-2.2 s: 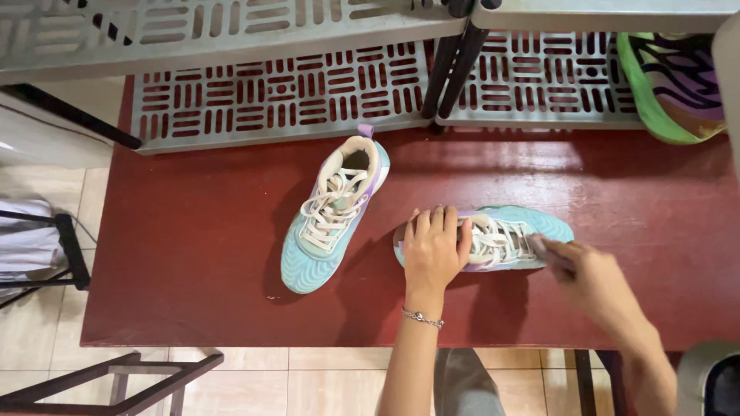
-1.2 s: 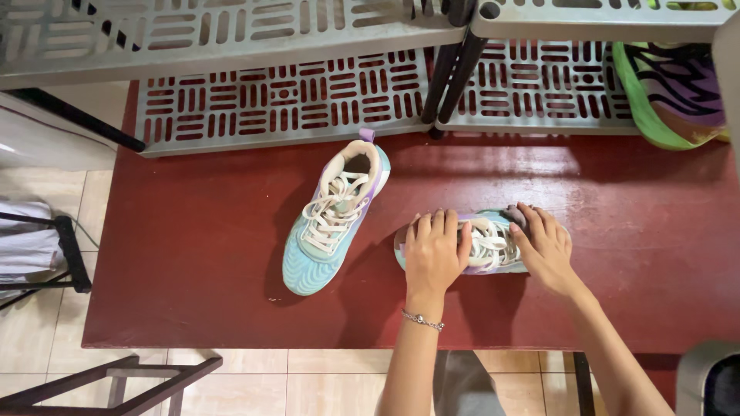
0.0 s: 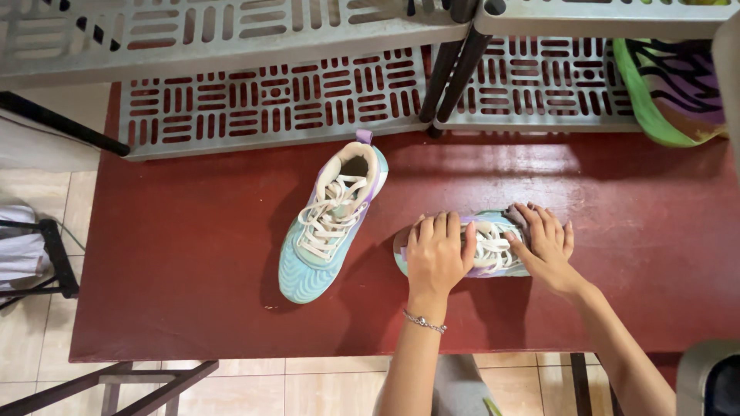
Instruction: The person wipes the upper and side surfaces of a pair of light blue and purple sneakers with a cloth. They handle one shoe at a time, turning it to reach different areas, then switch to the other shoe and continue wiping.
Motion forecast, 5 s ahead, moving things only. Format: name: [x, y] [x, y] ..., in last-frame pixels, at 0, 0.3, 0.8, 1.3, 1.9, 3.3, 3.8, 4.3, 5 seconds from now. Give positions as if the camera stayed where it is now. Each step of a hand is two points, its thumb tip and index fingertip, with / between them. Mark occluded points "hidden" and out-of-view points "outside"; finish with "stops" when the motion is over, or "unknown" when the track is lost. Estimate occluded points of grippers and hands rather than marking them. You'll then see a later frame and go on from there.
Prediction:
small gray cloth: [520, 221] [519, 219] [521, 220] [521, 219] [521, 220] [535, 233] [541, 237] [545, 238] [529, 222]
right hand: [510, 240]/[519, 207] [509, 240]/[520, 207] [508, 241]/[520, 207] [511, 241]/[522, 207] [510, 241]/[521, 208] [540, 235]/[522, 223] [548, 234]/[535, 222] [552, 233]/[539, 220] [535, 227]/[526, 210]

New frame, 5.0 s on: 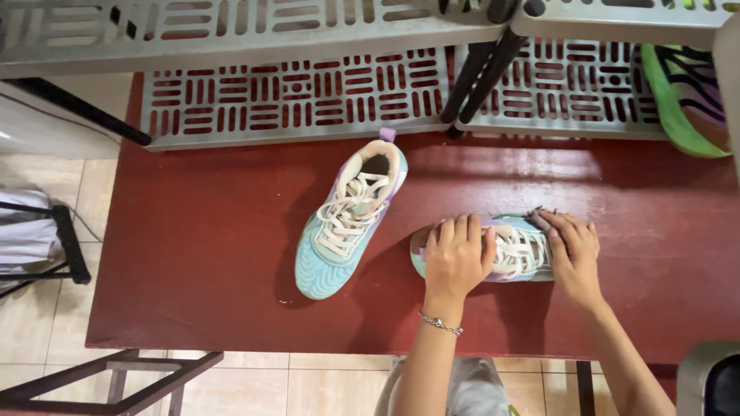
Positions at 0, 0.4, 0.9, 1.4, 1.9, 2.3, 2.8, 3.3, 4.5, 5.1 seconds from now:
small gray cloth: [547, 226] [563, 235] [564, 241] [572, 262] [586, 256] [563, 241] [570, 275] [579, 246] [557, 287] [574, 237]
right hand: [553, 231]/[544, 214] [570, 236]/[570, 213] [572, 266]/[561, 237] [574, 283]/[566, 262] [599, 280]/[589, 252] [568, 271]/[555, 236] [572, 299]/[560, 266] [580, 259]/[569, 230] [560, 319]/[551, 278] [580, 250]/[578, 224]

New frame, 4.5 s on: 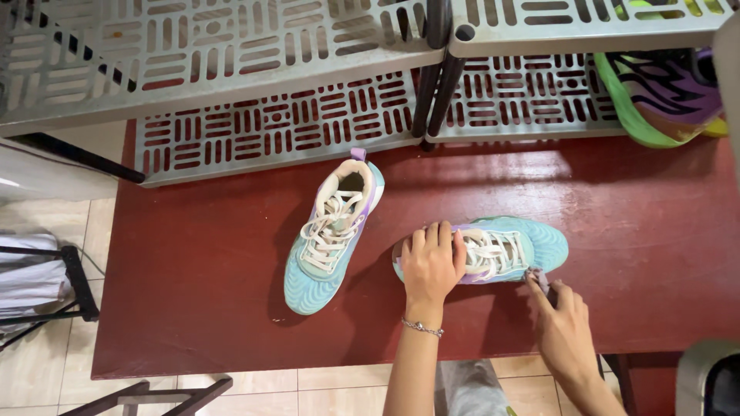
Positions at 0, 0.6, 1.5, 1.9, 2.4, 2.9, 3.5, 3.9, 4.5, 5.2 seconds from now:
small gray cloth: [539, 282] [550, 232] [549, 224] [526, 229] [534, 228] [547, 227] [540, 241] [542, 245] [545, 237] [546, 240]
right hand: [544, 313]/[532, 274] [557, 244]/[553, 219] [557, 233]/[554, 215] [536, 238]/[533, 226] [538, 234]/[541, 223] [553, 231]/[557, 227] [538, 245]/[541, 233] [543, 251]/[544, 237] [540, 238]/[552, 230] [545, 239]/[549, 229]

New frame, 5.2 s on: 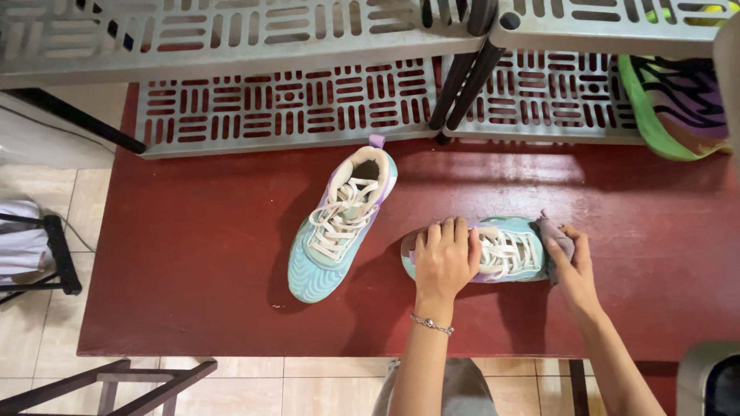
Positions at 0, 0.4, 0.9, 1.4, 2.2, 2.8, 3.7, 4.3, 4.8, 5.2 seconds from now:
light blue and purple sneaker: [488, 251] [486, 250] [488, 250] [485, 251] [488, 252] [481, 253] [485, 255] [518, 251] [503, 236] [501, 233]
small gray cloth: [554, 244] [552, 238] [519, 225] [541, 232] [561, 245] [527, 229] [505, 244] [570, 227] [533, 211] [476, 258]
left hand: [474, 229]/[460, 224] [472, 230]/[460, 225] [469, 230]/[457, 223] [468, 228]/[456, 226] [464, 227]/[454, 227] [464, 228]/[452, 227] [459, 264]/[435, 225] [453, 231]/[442, 238] [445, 234]/[411, 217] [439, 237]/[414, 219]
right hand: [553, 242]/[557, 233] [548, 241]/[562, 228] [527, 237]/[521, 213] [545, 254]/[540, 231] [568, 260]/[568, 234] [542, 241]/[534, 222] [509, 275]/[509, 241] [575, 263]/[569, 230] [535, 248]/[526, 217] [490, 306]/[466, 275]

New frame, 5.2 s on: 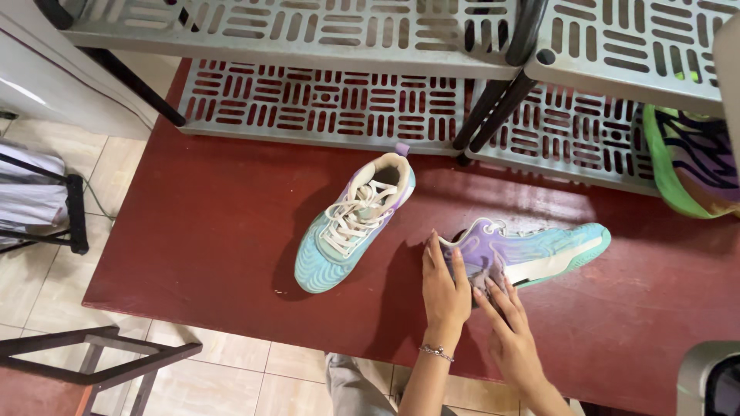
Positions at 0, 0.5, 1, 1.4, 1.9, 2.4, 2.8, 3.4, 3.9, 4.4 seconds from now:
light blue and purple sneaker: [518, 257] [521, 257] [523, 254] [530, 262] [540, 260] [531, 261] stops
small gray cloth: [489, 277] [579, 236] [521, 249] [531, 255] [602, 244] [586, 243] [587, 239] [584, 240] [496, 250] [517, 255]
left hand: [457, 251]/[434, 231] [470, 251]/[433, 229] [475, 251]/[435, 227] [471, 246]/[442, 222] stops
right hand: [497, 326]/[478, 292] [587, 277]/[571, 244] [523, 294]/[514, 252] [554, 300]/[528, 257] [587, 269]/[592, 238] [574, 265]/[576, 236] [575, 264]/[577, 235] [572, 265]/[573, 233] [490, 290]/[485, 253] [529, 300]/[509, 260]

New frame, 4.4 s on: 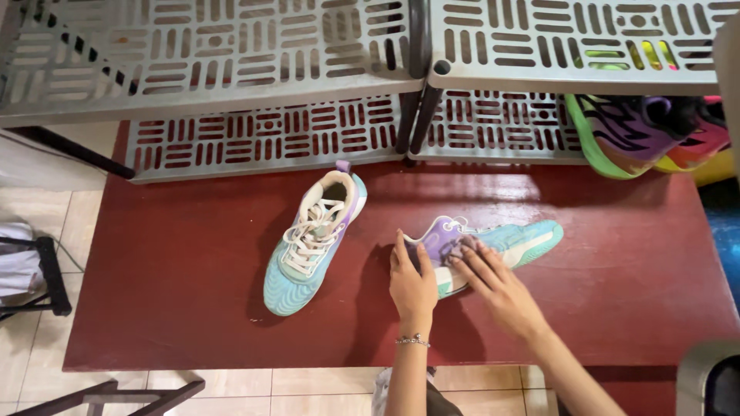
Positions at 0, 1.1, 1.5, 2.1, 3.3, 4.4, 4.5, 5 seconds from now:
small gray cloth: [465, 248] [493, 238] [447, 257] [504, 229] [438, 236] [491, 236] [506, 230] [535, 218]
right hand: [483, 288]/[456, 254] [494, 262]/[487, 235] [460, 300]/[438, 265] [500, 250]/[502, 220] [437, 275]/[424, 246] [514, 269]/[485, 235] [523, 260]/[498, 232] [554, 244]/[537, 211]

